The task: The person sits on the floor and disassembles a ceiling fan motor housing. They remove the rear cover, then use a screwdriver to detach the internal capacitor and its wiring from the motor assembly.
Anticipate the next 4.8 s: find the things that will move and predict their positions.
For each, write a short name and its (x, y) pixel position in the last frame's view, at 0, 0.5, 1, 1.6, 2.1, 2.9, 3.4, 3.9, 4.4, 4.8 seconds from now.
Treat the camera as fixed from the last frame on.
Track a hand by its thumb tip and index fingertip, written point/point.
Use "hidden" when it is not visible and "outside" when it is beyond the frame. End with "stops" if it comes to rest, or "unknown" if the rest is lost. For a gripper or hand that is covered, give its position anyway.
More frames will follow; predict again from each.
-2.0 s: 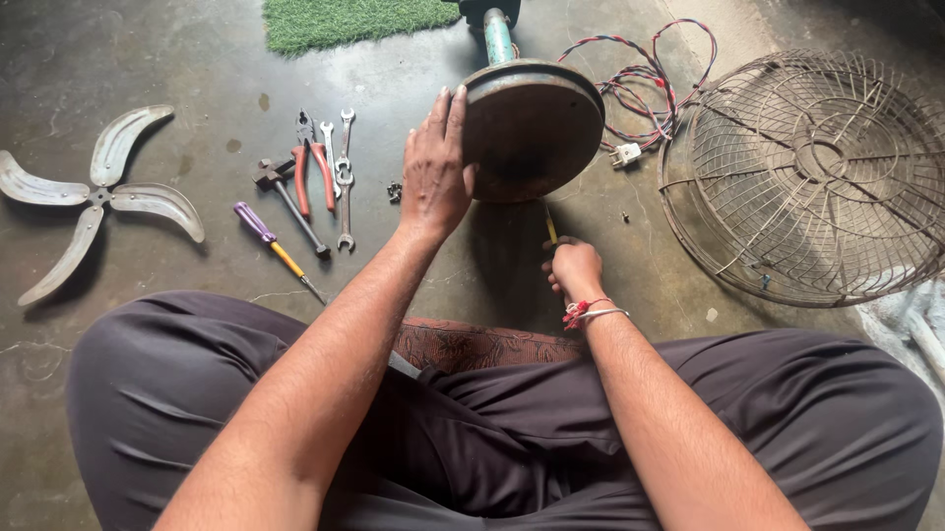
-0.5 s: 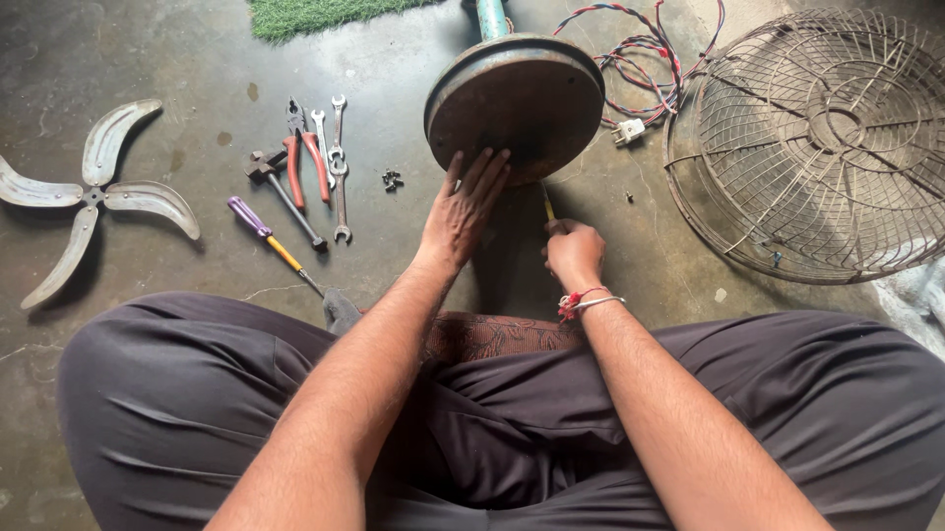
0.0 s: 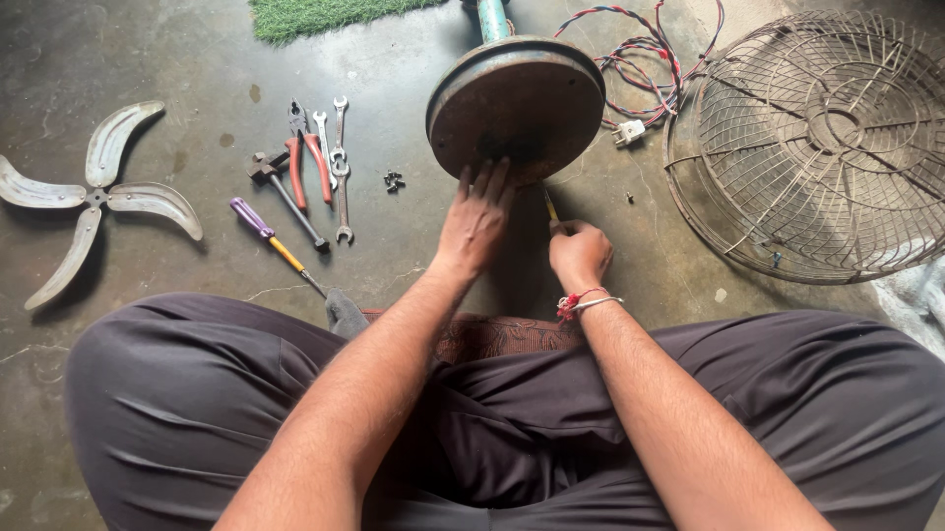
green-handled screwdriver with yellow shaft: (555, 224) (554, 222) (552, 223) (549, 222) (548, 222) (550, 221) (547, 227) (532, 238) (519, 238) (520, 239)
left hand: (497, 211)/(507, 174) (555, 213)/(551, 225) (555, 208)/(547, 216) (551, 208)/(544, 216) (551, 207)/(545, 216) (552, 205)/(546, 213) (546, 206)/(547, 212) (539, 210)/(529, 219) (529, 218)/(508, 212) (529, 211)/(506, 207)
right hand: (555, 222)/(561, 226) (552, 235)/(563, 225) (554, 235)/(556, 237) (546, 234)/(557, 229) (543, 233)/(555, 227) (545, 233)/(555, 226) (545, 225)/(551, 228) (549, 205)/(558, 206) (543, 172)/(536, 182) (541, 174)/(538, 179)

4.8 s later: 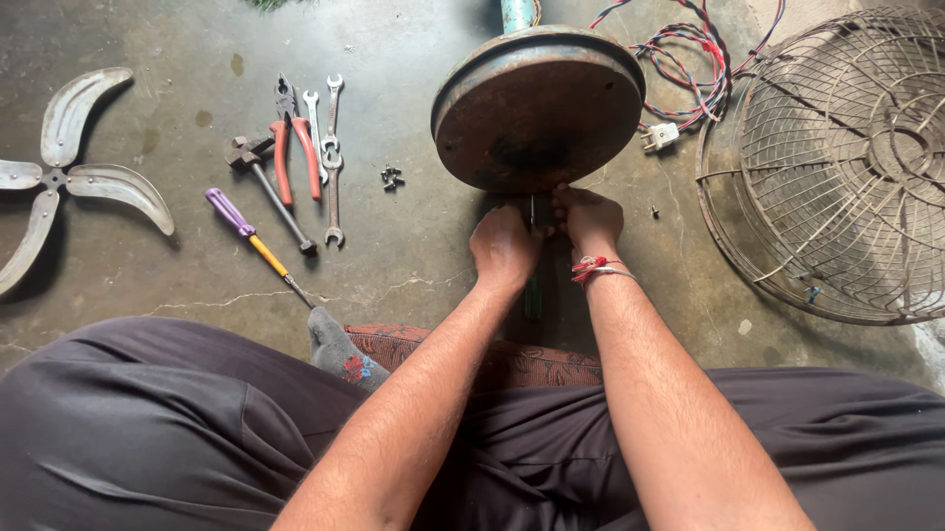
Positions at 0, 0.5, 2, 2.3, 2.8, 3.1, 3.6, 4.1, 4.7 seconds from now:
left hand: (545, 228)/(519, 222) (536, 218)/(517, 211) (533, 207)/(526, 201) stops

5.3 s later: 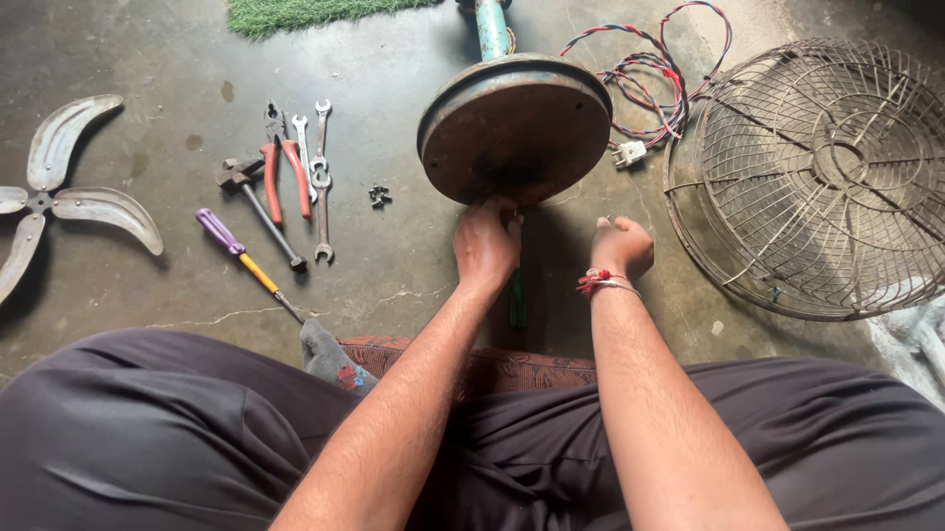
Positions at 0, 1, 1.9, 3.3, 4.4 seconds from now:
round rusty metal cover plate: (515, 140) (526, 146) (540, 180) (320, 182) (294, 160)
left hand: (515, 216)/(509, 209) (481, 209)/(417, 149) (461, 205)/(445, 182) (244, 124)/(220, 116) (223, 103)/(192, 105)
right hand: (602, 221)/(615, 222) (560, 198)/(607, 139) (606, 181)/(615, 163) (395, 224)/(397, 204) (366, 186)/(364, 173)

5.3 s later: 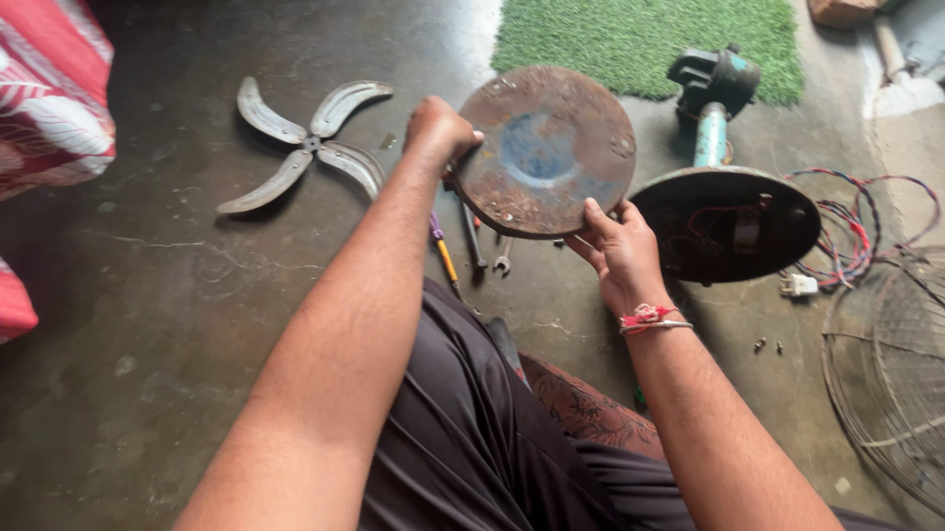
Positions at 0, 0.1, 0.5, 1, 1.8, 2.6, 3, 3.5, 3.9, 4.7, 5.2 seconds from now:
round rusty metal cover plate: (542, 150) (546, 141) (548, 120) (559, 104) (582, 110) (572, 123) stops
green-handled screwdriver with yellow shaft: (641, 395) (641, 395) (641, 395) (641, 395) (641, 395) (641, 395) (641, 395) (689, 365) (690, 354) (678, 312) (688, 307)
left hand: (482, 134)/(455, 128) (481, 128)/(457, 128) (471, 115)/(456, 99) (501, 115)/(486, 126) (535, 127)/(518, 120) (527, 165)/(517, 155) (602, 259)/(587, 233) (609, 310)/(604, 290) (599, 294)/(595, 283) (629, 280)/(615, 284) (634, 285)/(621, 282)
right hand: (591, 201)/(592, 194) (592, 202)/(597, 192) (592, 191)/(607, 174) (593, 147)/(592, 136) (593, 150)/(600, 149) (552, 219)/(576, 203) (639, 332)/(649, 309) (646, 346)/(684, 345) (646, 352)/(667, 344) (635, 302)/(618, 300) (641, 308)/(627, 300)

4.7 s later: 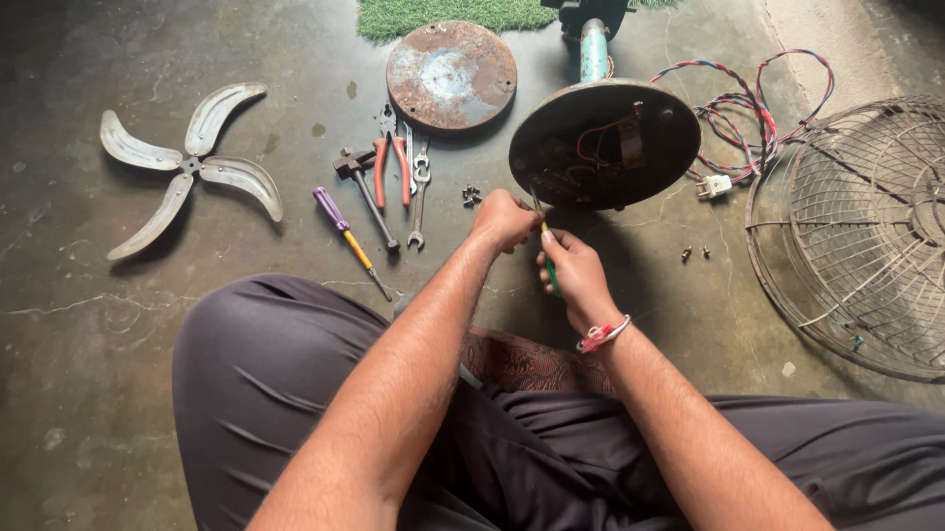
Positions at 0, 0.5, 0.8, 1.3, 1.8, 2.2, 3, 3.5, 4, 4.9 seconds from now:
teal fan body with round base: (601, 102) (601, 102) (601, 102) (601, 102) (602, 107) (609, 100) (630, 103) stops
green-handled screwdriver with yellow shaft: (546, 240) (551, 237) (552, 237) (549, 236) (549, 236) (558, 230) (592, 237) stops
left hand: (542, 216)/(532, 224) (549, 219)/(538, 220) (549, 218)/(538, 217) (520, 197)/(507, 185) (513, 152)/(511, 154) (517, 135)/(517, 147) (546, 161)/(542, 177) (550, 147)/(546, 145) stops
right hand: (546, 237)/(534, 240) (553, 241)/(541, 237) (554, 238)/(542, 233) (548, 238)/(542, 234) (550, 238)/(543, 235) (560, 231)/(552, 228) (596, 239)/(585, 235) (593, 237)/(585, 234) (594, 239)/(587, 234) (594, 237)/(595, 231)

